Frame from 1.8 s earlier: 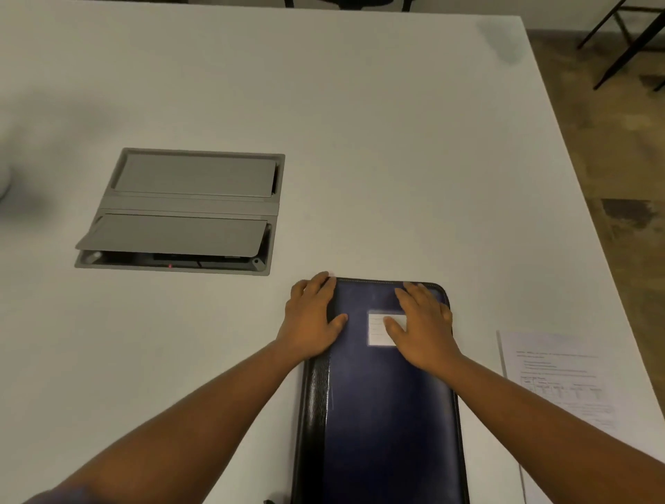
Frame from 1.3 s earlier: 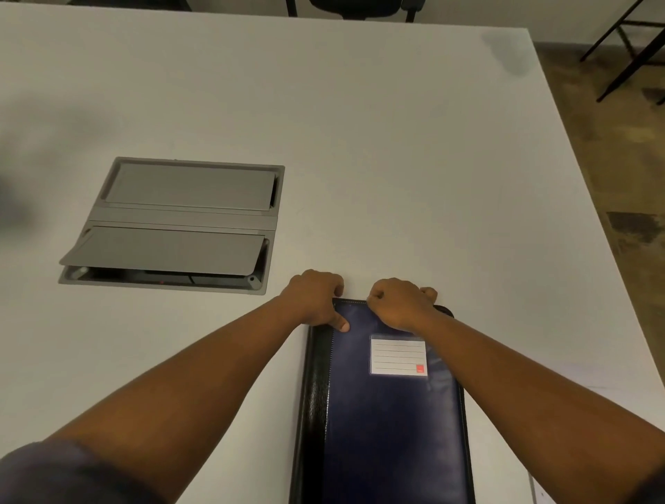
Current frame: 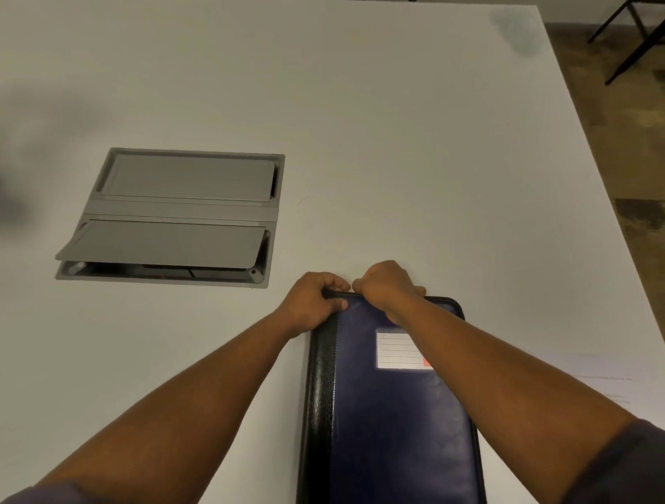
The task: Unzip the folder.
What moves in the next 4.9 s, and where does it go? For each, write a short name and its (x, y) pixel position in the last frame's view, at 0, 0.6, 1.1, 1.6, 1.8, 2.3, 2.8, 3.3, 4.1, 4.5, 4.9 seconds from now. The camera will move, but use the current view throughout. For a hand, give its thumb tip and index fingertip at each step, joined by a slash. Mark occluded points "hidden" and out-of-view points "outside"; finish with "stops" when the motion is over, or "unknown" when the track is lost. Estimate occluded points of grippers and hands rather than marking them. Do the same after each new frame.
navy blue zip folder: (393, 409) (390, 416) (388, 418) (388, 422) (390, 422) (388, 418) (386, 420) (386, 421) (383, 423) (388, 419) (389, 421)
left hand: (344, 309)/(348, 291) (343, 300)/(352, 298) (443, 309)/(431, 299) (443, 299)/(454, 306) (441, 296)/(450, 304) (451, 296)/(447, 301) (481, 368)/(418, 302) (479, 365)/(416, 301) (495, 414)/(441, 329) outside/(462, 409) outside/(462, 411)
right hand: (357, 284)/(366, 292) (464, 308)/(469, 311) (467, 315)/(459, 310) (478, 317)/(463, 316) (482, 338)/(469, 339) (487, 371)/(474, 370) (488, 381)/(481, 385) (501, 407)/(484, 403) outside outside outside

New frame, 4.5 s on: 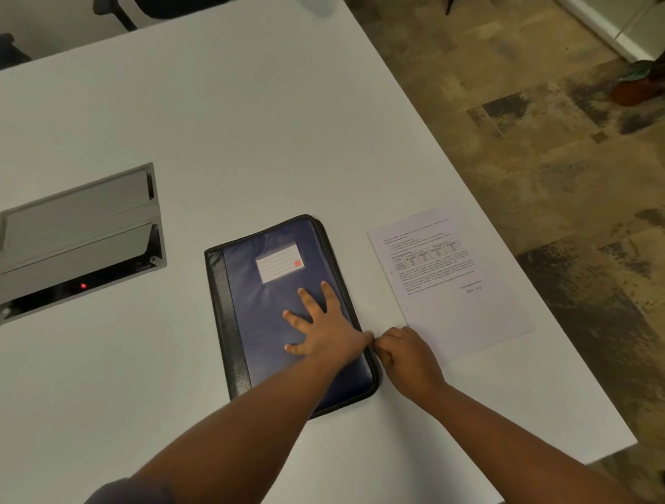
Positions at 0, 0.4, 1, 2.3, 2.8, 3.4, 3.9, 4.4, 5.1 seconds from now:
left hand: (375, 336)/(323, 282) (369, 335)/(325, 284) (371, 354)/(339, 295) (314, 430)/(363, 365) (355, 394)/(378, 339) (367, 395)/(379, 342) (365, 390)/(377, 340) (292, 394)/(294, 388) (277, 441)/(276, 452)
right hand: (376, 345)/(375, 348) (381, 361)/(377, 361) (365, 417)/(356, 415) (344, 431)/(338, 426) (368, 397)/(368, 405) (357, 409)/(354, 406) (286, 443)/(286, 452) (289, 445)/(284, 444) (290, 432)/(278, 415)

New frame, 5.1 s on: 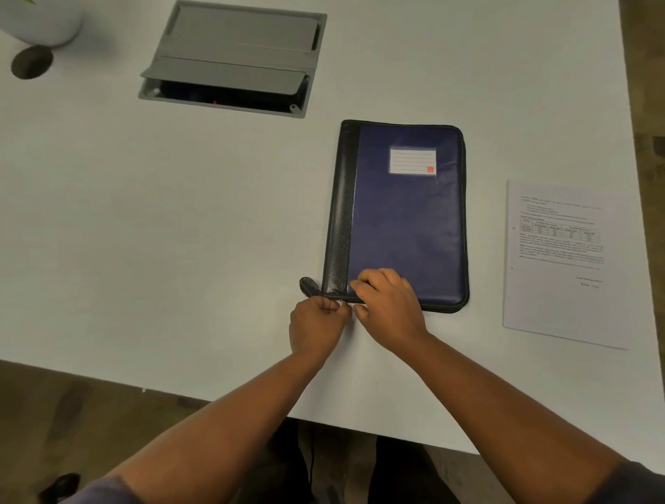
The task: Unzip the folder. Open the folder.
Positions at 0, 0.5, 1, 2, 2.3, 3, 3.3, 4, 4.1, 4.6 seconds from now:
navy blue zip folder: (399, 211) (395, 211) (394, 209) (391, 208) (392, 208) (398, 210) (401, 211) (415, 223) (416, 222) (416, 216)
left hand: (345, 308)/(342, 314) (337, 308)/(333, 322) (315, 306)/(309, 318) (307, 308)/(301, 313) (301, 308)/(297, 312) (347, 256)/(332, 236) (355, 247)/(337, 228) (366, 258)/(342, 224) (366, 258)/(342, 225) (372, 224)/(358, 210)
right hand: (359, 307)/(356, 288) (363, 310)/(361, 305) (362, 312)/(362, 313) (340, 304)/(320, 288) (340, 300)/(320, 283) (423, 275)/(452, 258) (436, 266)/(456, 257) (465, 255)/(472, 267) (470, 251)/(475, 261) (462, 201)/(472, 174)

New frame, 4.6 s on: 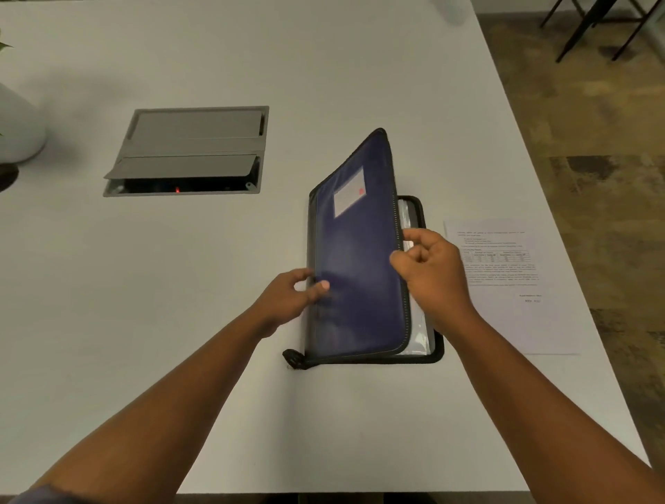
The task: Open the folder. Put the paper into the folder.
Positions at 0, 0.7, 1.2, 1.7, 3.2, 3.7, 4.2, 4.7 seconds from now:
navy blue zip folder: (362, 270) (307, 276) (302, 280) (313, 284) stops
printed white paper sheet: (508, 283) (508, 283) (508, 283) (508, 283) (500, 284) (499, 281) (498, 281) (492, 258)
left hand: (328, 281)/(316, 270) (236, 229)/(234, 184) (217, 277)/(169, 242) (254, 319)/(204, 272) (473, 293)/(465, 287) (482, 286)/(469, 278) (485, 293)/(482, 284) (455, 266)/(461, 255)
right hand: (396, 253)/(399, 229) (316, 274)/(312, 252) (381, 309)/(411, 280) (392, 343)/(424, 303) (525, 315)/(535, 303) (525, 316)/(536, 303) (526, 315)/(536, 303) (520, 280)/(551, 276)

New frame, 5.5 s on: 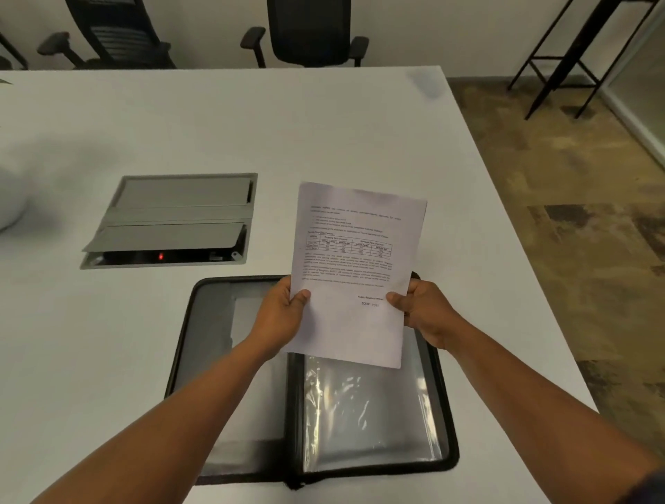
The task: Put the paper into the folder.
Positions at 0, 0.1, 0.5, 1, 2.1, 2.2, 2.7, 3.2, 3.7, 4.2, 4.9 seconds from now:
printed white paper sheet: (352, 275) (353, 265) (384, 226) (381, 205) (362, 190) (364, 186) (366, 186) (361, 192) (362, 218) (368, 229) (367, 230)
left hand: (307, 287)/(311, 275) (306, 278)/(308, 272) (312, 287)/(319, 282) (351, 296)/(352, 287) (351, 293)/(351, 282) (352, 292)/(351, 279) (346, 282)/(355, 277) (348, 282)/(354, 275) (348, 278)/(351, 268) (310, 261)/(313, 265) (317, 270)/(320, 266)
right hand: (387, 293)/(382, 283) (387, 283)/(383, 274) (407, 255)/(406, 248) (398, 238)/(398, 229) (377, 229)/(376, 219) (379, 226)/(379, 216) (379, 226)/(379, 218) (377, 230)/(376, 222) (386, 244)/(384, 235) (391, 254)/(388, 246) (393, 256)/(389, 246)

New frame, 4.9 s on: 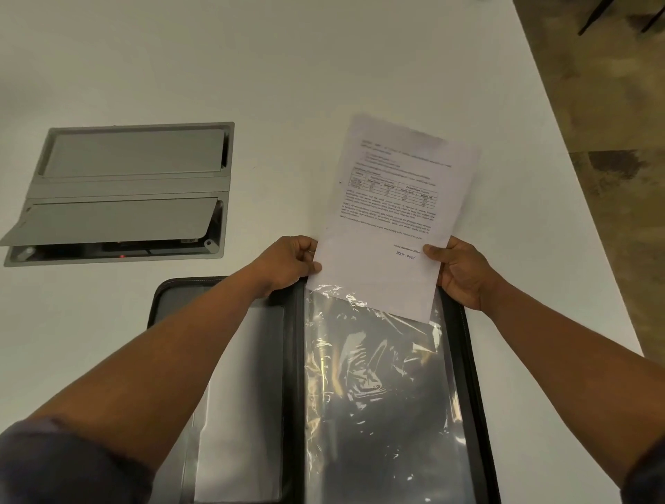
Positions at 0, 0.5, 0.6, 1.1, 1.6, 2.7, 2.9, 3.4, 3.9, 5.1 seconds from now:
printed white paper sheet: (391, 217) (380, 231) (379, 232) (366, 261) (366, 273) (370, 289) (371, 298) (372, 298) (371, 300) (372, 355)
left hand: (318, 269)/(323, 263) (320, 280)/(325, 270) (331, 264)/(329, 254) (315, 254)/(318, 251) (318, 251)/(325, 244) (350, 319)/(312, 223) (350, 319)/(314, 224) (351, 317)/(316, 224) stops
right hand: (424, 249)/(418, 234) (418, 251)/(412, 237) (416, 251)/(410, 238) (408, 254)/(398, 245) (406, 250)/(399, 241) (413, 247)/(406, 236) (414, 258)/(406, 245) (403, 229)/(396, 215) (366, 217)/(357, 217) (362, 266)/(355, 267)

